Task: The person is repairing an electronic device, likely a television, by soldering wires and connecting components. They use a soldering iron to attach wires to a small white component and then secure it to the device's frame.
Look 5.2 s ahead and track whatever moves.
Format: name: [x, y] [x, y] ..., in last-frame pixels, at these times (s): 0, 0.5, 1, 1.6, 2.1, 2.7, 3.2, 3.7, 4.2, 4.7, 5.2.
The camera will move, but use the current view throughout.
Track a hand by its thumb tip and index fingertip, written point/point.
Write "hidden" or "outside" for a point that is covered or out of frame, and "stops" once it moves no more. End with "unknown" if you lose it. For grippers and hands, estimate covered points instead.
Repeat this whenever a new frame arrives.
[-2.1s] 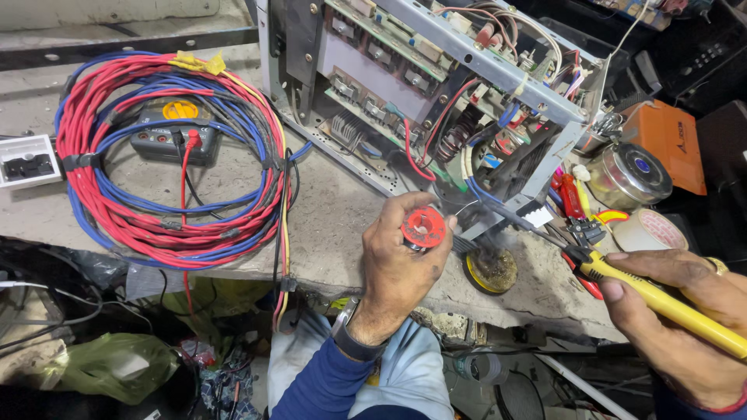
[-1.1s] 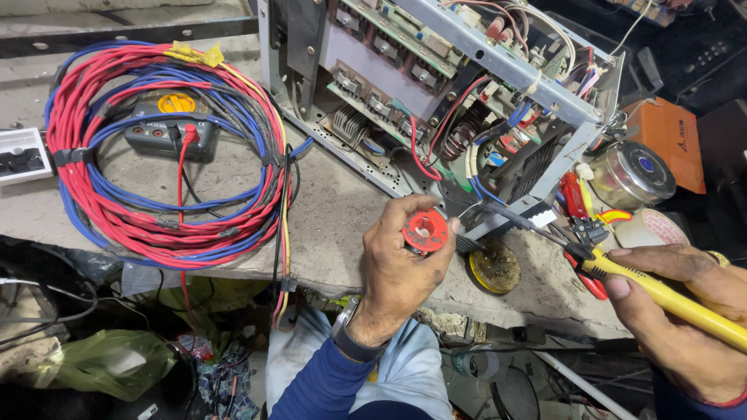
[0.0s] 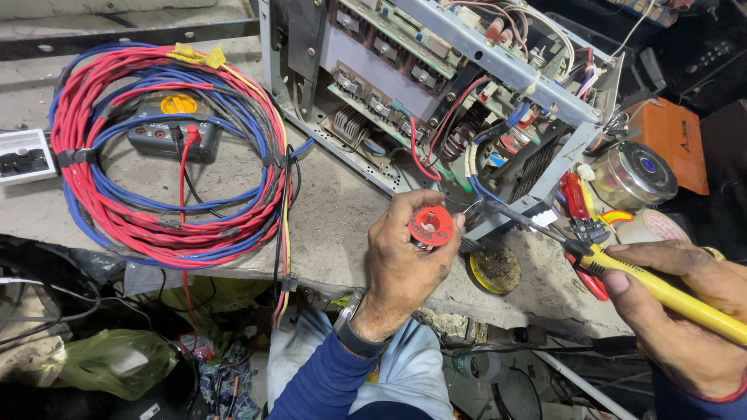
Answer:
yellow-handled soldering iron: [608, 265] [609, 265] [612, 267] [635, 299] [657, 324] [563, 264] [572, 272] [599, 281] [597, 255] [595, 241] [588, 242]
red spool of solder wire: [430, 228] [419, 233] [406, 238] [395, 240] [383, 246] [317, 203] stops
round yellow flux tin: [494, 267] [494, 267] [494, 267] [494, 267] [494, 267] [494, 267] [506, 270] [520, 274] [517, 250] [516, 242] [512, 240]
blue wires with white sleeves: [472, 162] [472, 162] [472, 162] [472, 162] [472, 162] [472, 162] [472, 162] [485, 135] stops
left hand: [462, 220]/[435, 196] [453, 224]/[423, 201] [436, 229]/[409, 207] [425, 234]/[400, 208] [416, 242]/[391, 214] [337, 212]/[305, 171] [453, 218]/[485, 197] [474, 196]/[481, 189] [468, 203]/[468, 199] [452, 215]/[463, 205] [450, 217]/[465, 206]
right hand: [613, 272]/[622, 253] [614, 272]/[623, 250] [617, 273]/[627, 252] [651, 311]/[658, 292] [681, 372]/[689, 349] [479, 288]/[553, 262] [482, 286]/[566, 272] [494, 296]/[592, 287] [487, 277]/[590, 265] [484, 268]/[584, 248] [478, 266]/[582, 247]

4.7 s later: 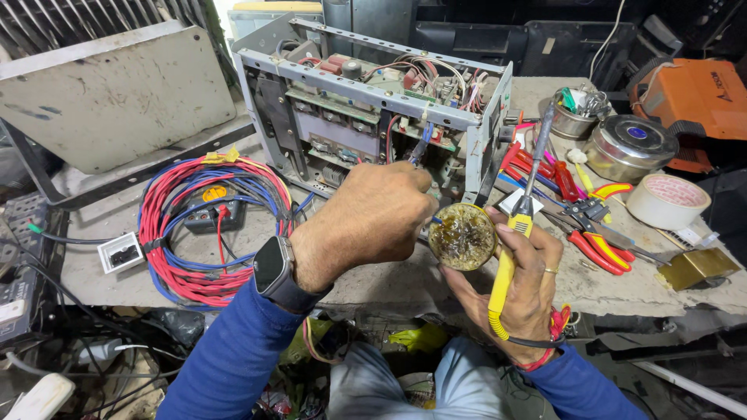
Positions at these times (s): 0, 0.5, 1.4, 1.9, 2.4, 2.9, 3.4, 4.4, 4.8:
yellow-handled soldering iron: [521, 219] [514, 221] [565, 253] [578, 260] [581, 266] [588, 262] [565, 227] [534, 209] [534, 210]
red spool of solder wire: [313, 245] [313, 245] [313, 245] [313, 245] [313, 245] [313, 245] [313, 245] [314, 239] [347, 229]
round yellow flux tin: [462, 237] [456, 236] [507, 267] stops
blue wires with white sleeves: [418, 155] [416, 156] [415, 160] [406, 176] [416, 186] [424, 182] [419, 178] stops
left hand: [401, 227]/[408, 217] [401, 229]/[410, 217] [414, 219]/[422, 212] [424, 203]/[419, 195] [401, 198]/[414, 208] [435, 215]/[431, 202] [432, 205]/[426, 192] [324, 245]/[290, 213] [377, 224]/[344, 192]
right hand: [447, 265]/[499, 226] [441, 265]/[496, 226] [493, 290]/[553, 256] [506, 289]/[567, 266] [512, 290]/[568, 270] [528, 290]/[580, 269] [593, 236]/[577, 226] [553, 216]/[544, 202] [553, 216]/[544, 203]

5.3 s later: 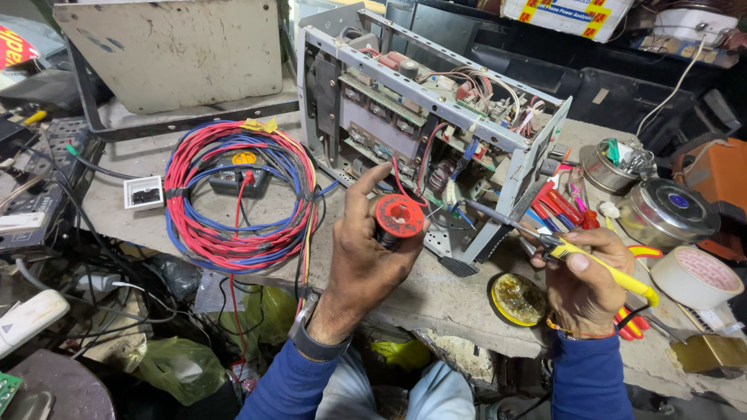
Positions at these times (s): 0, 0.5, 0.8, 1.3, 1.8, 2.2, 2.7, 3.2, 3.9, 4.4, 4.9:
left hand: [422, 224]/[385, 164] [429, 224]/[402, 165] [426, 222]/[402, 165] [426, 227]/[400, 169] [421, 224]/[397, 171] [418, 224]/[398, 170] [420, 223]/[400, 170] [417, 223]/[399, 172] [420, 222]/[400, 169] stops

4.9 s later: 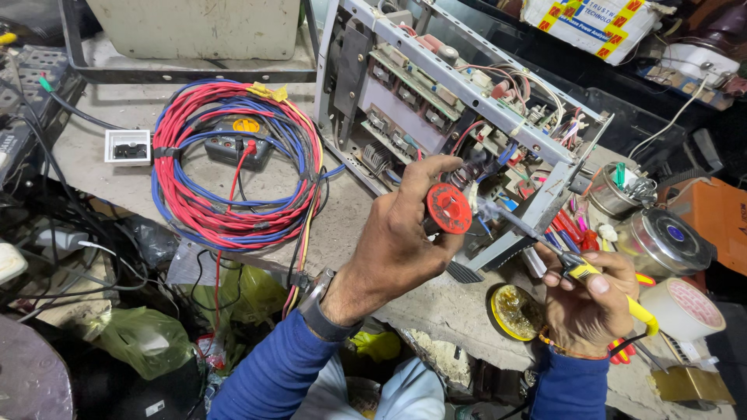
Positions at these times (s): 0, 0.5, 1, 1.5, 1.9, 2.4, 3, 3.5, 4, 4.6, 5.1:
yellow-handled soldering iron: [580, 270] [581, 270] [580, 272] [580, 273] [581, 274] [579, 272] [579, 272] [653, 288] [728, 259] [629, 229] [628, 230]
red spool of solder wire: [446, 211] [395, 205] [351, 213] [353, 217] [351, 219] [343, 220] [343, 220] [347, 213] [383, 225] [415, 215] [418, 215]
left hand: [455, 220]/[453, 160] [413, 213]/[390, 162] [350, 229]/[344, 189] [365, 231]/[342, 189] [377, 236]/[341, 188] [369, 238]/[334, 201] [363, 234]/[338, 210] [355, 221]/[337, 188] [411, 235]/[379, 192] [439, 225]/[399, 170] [441, 227]/[406, 171]
right hand: [599, 280]/[591, 266] [601, 281]/[590, 266] [602, 283]/[592, 269] [602, 286]/[592, 271] [602, 286]/[591, 271] [600, 281]/[590, 268] [604, 285]/[593, 271] [675, 318]/[671, 290] outside/[729, 256] [689, 227]/[633, 224] [689, 228]/[630, 224]

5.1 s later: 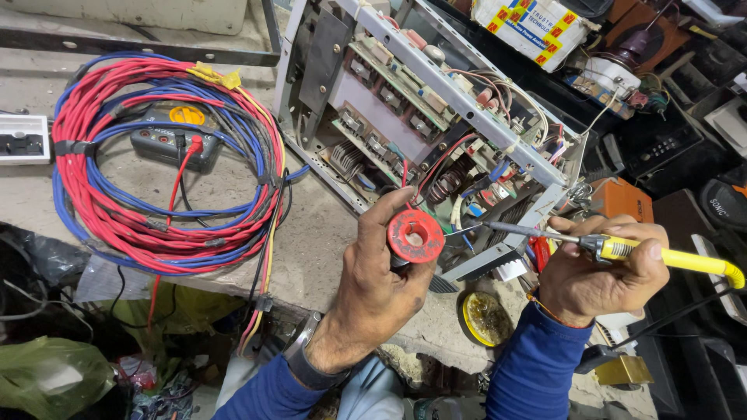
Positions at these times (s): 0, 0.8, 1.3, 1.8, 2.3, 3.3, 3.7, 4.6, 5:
yellow-handled soldering iron: [608, 247] [608, 250] [607, 250] [607, 251] [606, 251] [657, 286] [600, 340] [558, 323] [546, 326]
red spool of solder wire: [414, 238] [418, 238] [421, 237] [422, 235] [335, 219] [316, 230] stops
left hand: [436, 249]/[403, 189] [436, 249]/[409, 191] [436, 250]/[415, 193] [436, 249]/[415, 190] [326, 242]/[324, 189] [452, 230]/[448, 181] [456, 237]/[452, 192] [460, 241]/[455, 194] [460, 243]/[456, 196]
right hand: [667, 250]/[608, 241] [667, 251]/[609, 239] [665, 253]/[606, 242] [666, 255]/[607, 244] [664, 253]/[606, 243] [722, 308]/[659, 281] [596, 356]/[624, 337] [549, 339]/[576, 325] [527, 342]/[553, 332]

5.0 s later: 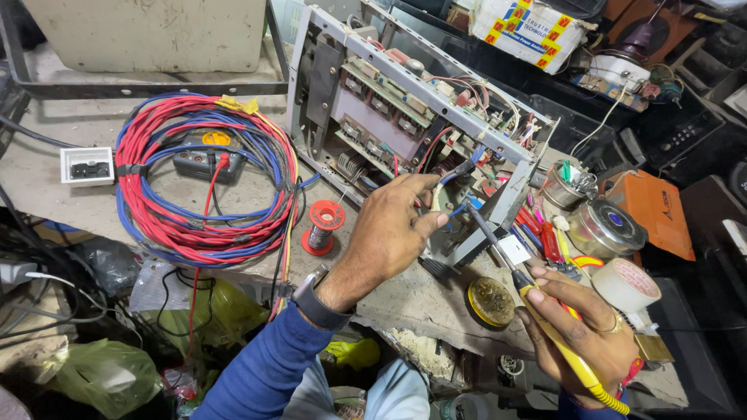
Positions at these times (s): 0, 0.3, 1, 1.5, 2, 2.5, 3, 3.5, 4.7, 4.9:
yellow-handled soldering iron: [528, 289] [529, 287] [525, 290] [529, 296] [530, 312] [516, 299] [497, 314] [492, 311] stops
blue wires with white sleeves: [438, 195] [437, 196] [436, 195] [439, 194] [435, 183] [440, 171] [443, 182] stops
left hand: [444, 221]/[438, 181] [443, 222]/[439, 179] [440, 222]/[439, 179] [442, 219]/[443, 182] [426, 202]/[420, 179] [416, 183]/[414, 164] [427, 217]/[412, 187] [427, 214]/[405, 191] stops
right hand: [514, 307]/[532, 292] [514, 306]/[532, 291] [514, 307]/[531, 294] [519, 313]/[542, 300] [522, 328]/[547, 310] [521, 321]/[535, 301] [519, 333]/[507, 313] [512, 327]/[500, 309] stops

